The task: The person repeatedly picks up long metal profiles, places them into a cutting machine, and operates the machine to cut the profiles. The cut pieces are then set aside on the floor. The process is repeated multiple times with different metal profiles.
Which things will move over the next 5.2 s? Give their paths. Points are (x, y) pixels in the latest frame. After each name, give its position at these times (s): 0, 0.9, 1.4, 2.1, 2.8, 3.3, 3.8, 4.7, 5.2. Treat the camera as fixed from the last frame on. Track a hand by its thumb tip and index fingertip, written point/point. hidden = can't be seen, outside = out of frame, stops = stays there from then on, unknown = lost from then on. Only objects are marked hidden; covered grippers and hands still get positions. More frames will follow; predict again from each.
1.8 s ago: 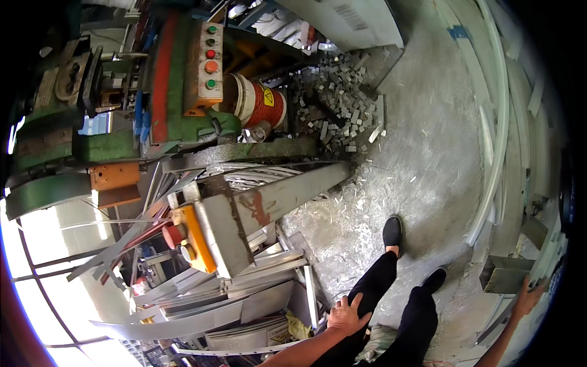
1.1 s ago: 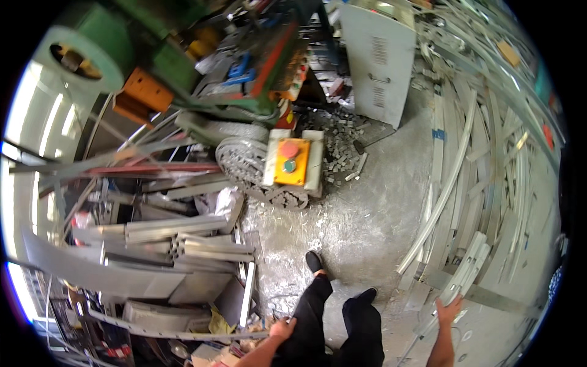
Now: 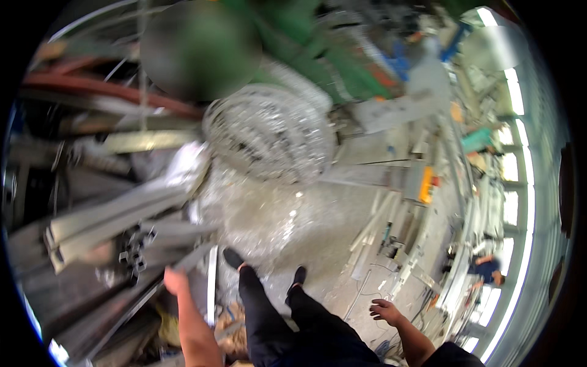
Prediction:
square metal tube: (191, 261) hidden (535, 106) (498, 53) (533, 101) stops
left hand: (183, 269)/(171, 268) (347, 298)/(340, 296) (378, 160)/(378, 141) (388, 109)/(383, 106) (381, 43)/(373, 42) (284, 126)/(273, 129) (227, 226)/(220, 224) (238, 217)/(229, 217) (240, 218)/(230, 218)
right hand: (373, 308)/(372, 303) (380, 96)/(367, 95) (380, 68)/(361, 71) (393, 201)/(383, 198) (416, 203)/(425, 194) stops

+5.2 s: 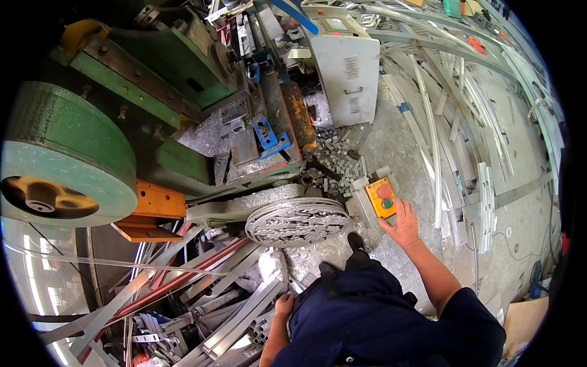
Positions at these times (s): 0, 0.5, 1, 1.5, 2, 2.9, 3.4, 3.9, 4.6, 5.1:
square metal tube: (236, 126) (236, 126) (236, 126) (260, 143) (252, 121) (229, 192) (231, 185) (229, 171) (228, 182) (235, 185)
left hand: (294, 294)/(292, 295) (294, 294)/(293, 295) (292, 292)/(293, 295) (240, 199)/(235, 210) (254, 187)/(242, 192) (260, 221)/(254, 223) (270, 227)/(261, 224) (266, 229)/(261, 225) (270, 228)/(262, 226) (279, 231)/(276, 223)
right hand: (383, 219)/(394, 199) (383, 220)/(394, 198) (382, 220)/(395, 198) (383, 220)/(396, 197) (331, 260)/(332, 252) (243, 206)/(243, 212) (238, 188)/(241, 192) (237, 191)/(241, 196) (243, 190)/(244, 194) (249, 194)/(255, 190)

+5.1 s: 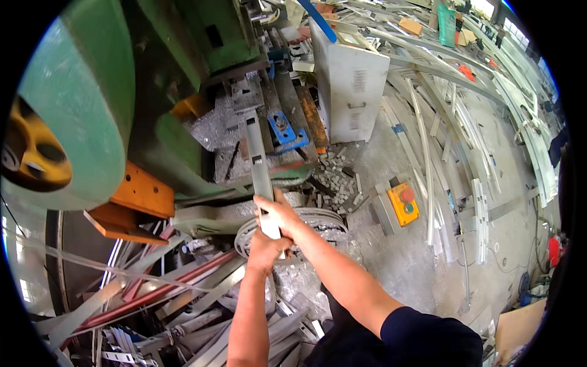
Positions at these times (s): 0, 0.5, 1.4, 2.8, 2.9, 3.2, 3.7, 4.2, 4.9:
square metal tube: (260, 172) (255, 176) (309, 307) (484, 207) (483, 208) (481, 219) stops
square metal tube: hidden hidden hidden hidden hidden hidden outside outside (277, 342)
left hand: (291, 242)/(287, 233) (283, 235)/(278, 229) (348, 363)/(337, 357) (418, 320)/(410, 325) (413, 325)/(403, 329) outside outside outside outside
right hand: (256, 197)/(260, 195) (244, 191)/(248, 191) outside/(316, 357) (476, 241)/(483, 234) (475, 249)/(480, 240) (457, 271)/(459, 261) (452, 309)/(452, 303) (421, 327)/(423, 320) (277, 342)/(274, 333)

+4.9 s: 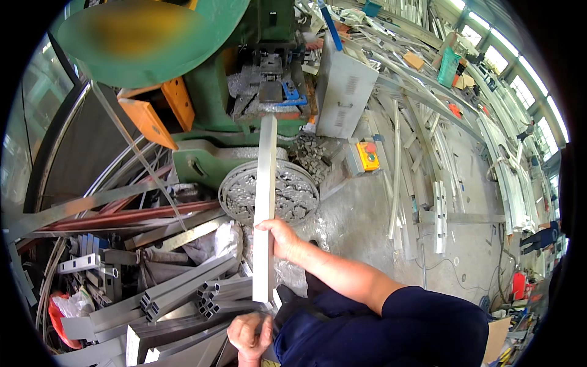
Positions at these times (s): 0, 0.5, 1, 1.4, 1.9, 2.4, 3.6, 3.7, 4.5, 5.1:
square metal tube: (265, 209) (274, 124) (269, 114) (269, 112) (269, 86) (277, 88) (271, 81) stops
left hand: (268, 317)/(260, 319) (293, 183)/(281, 172) (277, 177)/(269, 171) (275, 160)/(270, 155) (270, 106)/(268, 106) (274, 106)/(273, 108) (263, 204)/(259, 200) (259, 221)/(255, 219) (258, 255)/(257, 259) (251, 267)/(251, 270)
right hand: (259, 227)/(256, 224) (272, 132)/(264, 144) (266, 127)/(260, 140) (266, 117)/(260, 130) (299, 155)/(300, 152) (366, 180)/(374, 169) (364, 172)/(372, 161) stops

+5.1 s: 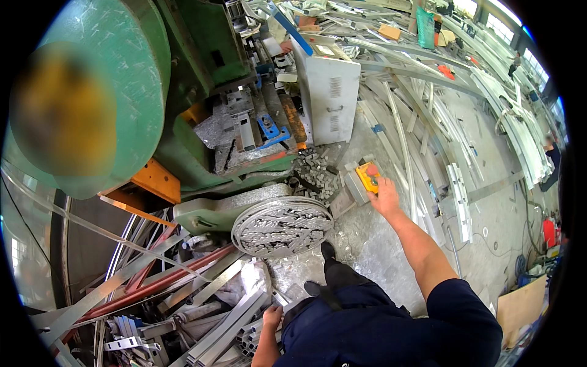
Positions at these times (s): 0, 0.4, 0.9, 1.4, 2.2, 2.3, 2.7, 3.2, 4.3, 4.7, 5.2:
square metal tube: (246, 131) (246, 131) (246, 131) (246, 131) (246, 140) (252, 140) (252, 162) (353, 210) (465, 188) (466, 197) (466, 197)
left hand: (281, 308)/(282, 309) (280, 310)/(281, 313) (282, 313)/(283, 314) (276, 308)/(278, 310) (267, 178)/(263, 178) (269, 177)/(265, 176) (270, 210)/(265, 207) (367, 301)/(359, 295) (400, 282)/(399, 290) (347, 340)/(338, 344) (269, 346)/(261, 348)
right hand: (371, 194)/(378, 181) (372, 194)/(378, 181) (372, 195)/(379, 181) (371, 194)/(378, 180) (258, 160)/(265, 169) (245, 152)/(249, 159) (244, 184)/(246, 190) (357, 269)/(345, 264) (461, 215)/(466, 212) (462, 233)/(467, 226) (444, 278)/(445, 274)

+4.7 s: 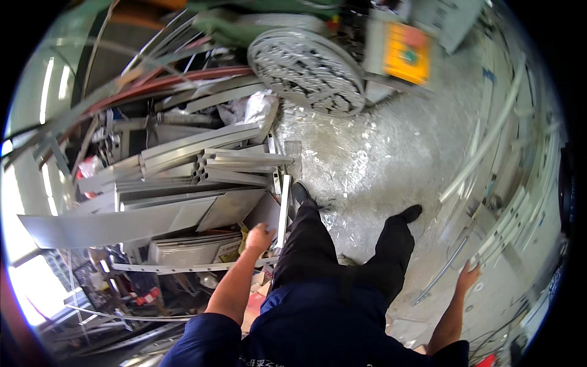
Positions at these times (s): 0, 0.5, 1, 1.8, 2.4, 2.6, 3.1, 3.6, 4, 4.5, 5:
square metal tube: hidden (228, 177) (222, 184) outside outside outside outside outside outside stops
left hand: (275, 230)/(267, 226) (224, 182)/(218, 180) (210, 195)/(200, 199) (231, 77)/(229, 54) (221, 68)/(218, 50) (226, 50)/(222, 38) outside outside (248, 167)/(247, 172) (266, 180)/(264, 179) (274, 150)/(273, 151)
right hand: (468, 262)/(479, 263) (401, 282)/(409, 278) (282, 214)/(292, 214) (252, 4)/(252, 13) (249, 1)/(254, 9) outside (301, 46)/(310, 30) (404, 82)/(424, 66) (409, 79)/(432, 66) (404, 81)/(432, 71) (394, 79)/(423, 69)

